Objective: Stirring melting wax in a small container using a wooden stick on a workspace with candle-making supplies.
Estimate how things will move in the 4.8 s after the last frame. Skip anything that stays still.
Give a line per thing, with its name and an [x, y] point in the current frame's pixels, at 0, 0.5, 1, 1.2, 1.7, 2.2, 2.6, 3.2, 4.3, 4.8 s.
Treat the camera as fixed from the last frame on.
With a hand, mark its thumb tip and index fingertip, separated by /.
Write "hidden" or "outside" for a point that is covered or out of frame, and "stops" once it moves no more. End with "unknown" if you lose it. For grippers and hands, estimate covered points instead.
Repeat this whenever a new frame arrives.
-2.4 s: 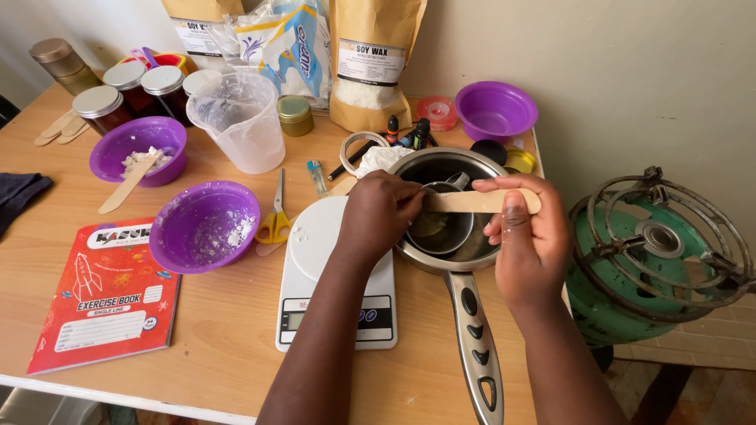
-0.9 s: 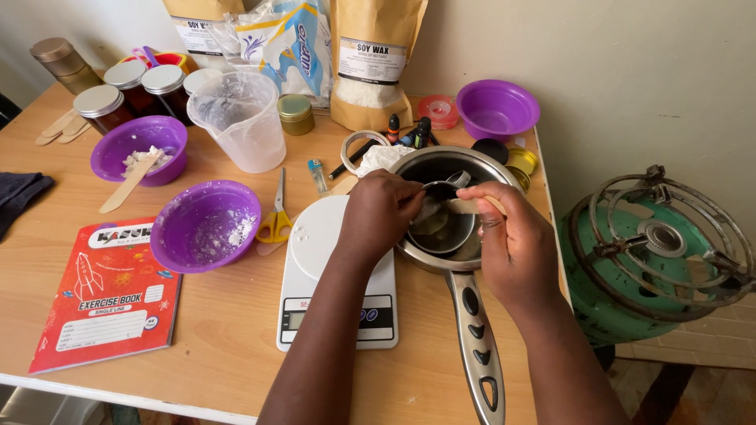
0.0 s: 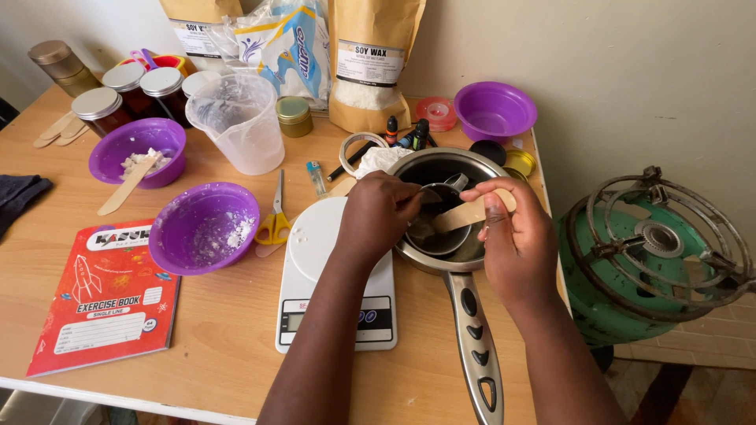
flat wooden stick: [470, 213] [474, 199] [463, 212] [467, 212] [472, 205] [463, 216] [464, 207] [478, 203] [484, 203] [457, 219]
right hand: [492, 195]/[480, 192] [498, 196]/[481, 190] [486, 197]/[474, 196] [489, 195]/[475, 195] [500, 195]/[485, 192] [484, 200]/[472, 196] [478, 199]/[461, 195] [511, 194]/[498, 189] [519, 194]/[506, 189] [474, 202]/[462, 201]

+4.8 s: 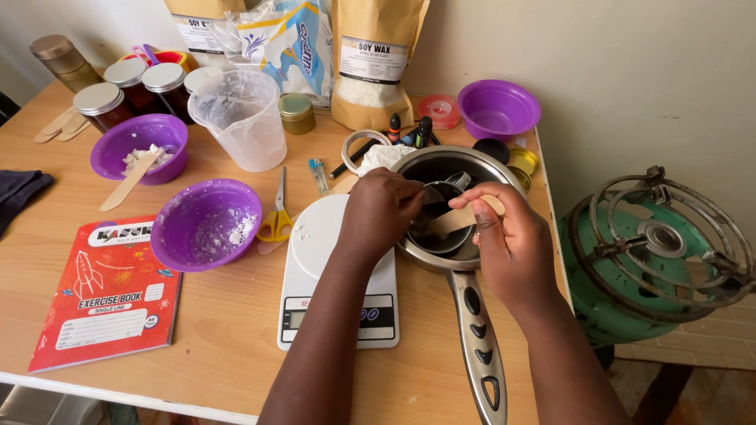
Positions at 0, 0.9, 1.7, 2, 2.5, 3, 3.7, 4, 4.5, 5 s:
flat wooden stick: [462, 217] [459, 214] [478, 201] [464, 210] [467, 209] [473, 207] [471, 203] [476, 205] [472, 210] [485, 200]
right hand: [479, 201]/[467, 200] [483, 199]/[471, 195] [498, 198]/[482, 193] [489, 197]/[477, 193] [479, 201]/[463, 199] [500, 194]/[486, 192] [488, 196]/[472, 196] [502, 195]/[490, 193] [490, 194]/[478, 196] [512, 197]/[499, 192]

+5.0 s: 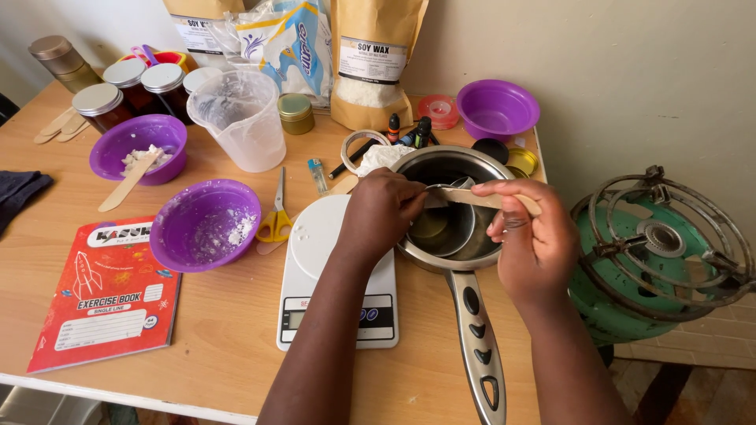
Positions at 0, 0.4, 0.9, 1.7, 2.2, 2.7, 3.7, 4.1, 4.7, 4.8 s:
flat wooden stick: [484, 199] [461, 216] [466, 205] [465, 218] [485, 206] [475, 208] [473, 212] [481, 202] [469, 211] [467, 210]
right hand: [511, 196]/[497, 192] [481, 199]/[472, 198] [478, 201]/[461, 199] [482, 200]/[472, 199] [518, 194]/[506, 191] [495, 193]/[483, 192] [491, 197]/[479, 197] [509, 194]/[496, 192] [486, 199]/[472, 197] [483, 200]/[467, 198]

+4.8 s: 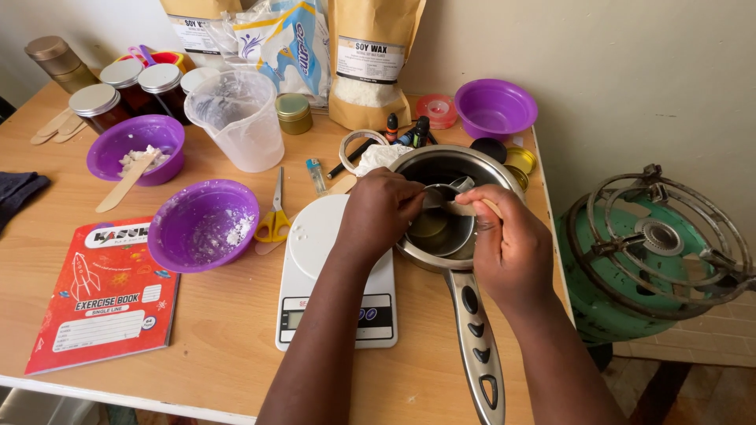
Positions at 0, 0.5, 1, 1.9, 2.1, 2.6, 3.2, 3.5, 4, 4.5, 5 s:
flat wooden stick: [465, 209] [481, 204] [465, 219] [464, 217] [472, 215] [488, 209] [475, 213] [477, 206] [462, 213] [477, 205] [492, 215]
left hand: [425, 196]/[427, 194] [425, 194]/[428, 193] [426, 196]/[427, 197] [425, 196]/[426, 195] [426, 196]/[428, 194] [428, 195]/[429, 193] [427, 197]/[430, 194] [428, 197]/[429, 195] [425, 197]/[428, 195] [426, 195]/[428, 195] [417, 194]/[405, 204]
right hand: [482, 199]/[465, 197] [512, 197]/[498, 193] [481, 201]/[471, 200] [487, 198]/[476, 195] [491, 196]/[478, 198] [515, 203]/[502, 198] [498, 191]/[488, 191] [498, 190]/[481, 190] [488, 199]/[476, 197] [499, 191]/[485, 192] [510, 224]/[502, 215]

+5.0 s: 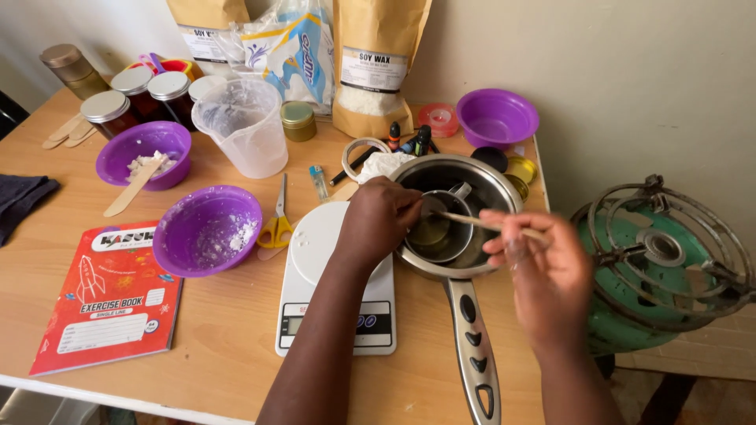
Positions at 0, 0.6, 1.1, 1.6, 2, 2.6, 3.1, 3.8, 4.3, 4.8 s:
flat wooden stick: [490, 224] [500, 275] [508, 276] [500, 273] [497, 279] [505, 275] [520, 266] [625, 179] [506, 107] [504, 111]
left hand: [417, 202]/[406, 211] [416, 203]/[396, 218] [413, 203]/[395, 218] [410, 203]/[392, 218] [414, 203]/[395, 219] [415, 203]/[396, 220] [412, 203]/[392, 218] [415, 203]/[397, 218] [425, 202]/[425, 197] [421, 200]/[421, 212]
right hand: [508, 233]/[501, 224] [537, 309]/[538, 297] [539, 323]/[542, 310] [535, 323]/[537, 311] [531, 325]/[534, 312] [536, 324]/[540, 311] [563, 315]/[569, 302] [617, 244]/[595, 220] [529, 126]/[533, 116] [544, 155]/[554, 139]

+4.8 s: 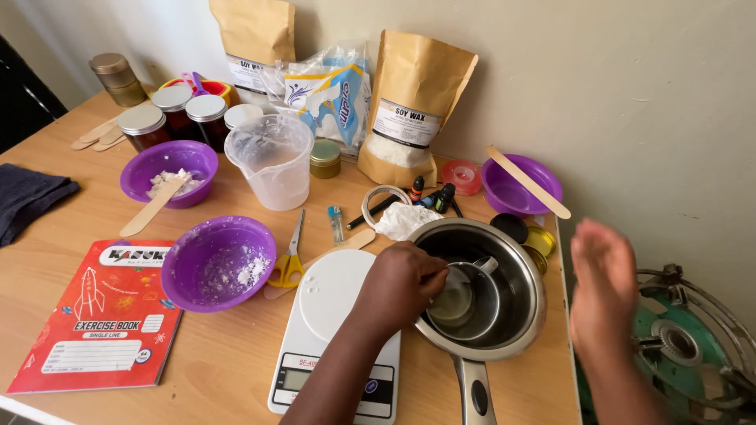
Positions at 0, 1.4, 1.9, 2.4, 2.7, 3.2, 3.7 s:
steel saucepan with long handle: [474, 289] hidden hidden [491, 407] stops
small metal cup: [462, 301] [483, 355] [485, 402] [492, 411] [497, 415] [491, 413] [491, 408]
crumpled white tissue: [404, 221] [404, 221] [404, 221] [404, 221] [404, 221] [344, 196] [324, 240]
left hand: [446, 272]/[444, 283] [464, 316]/[448, 337] [457, 361]/[435, 383] [465, 369]/[437, 392] [471, 371]/[438, 391] [464, 372]/[435, 390] [463, 367]/[437, 389]

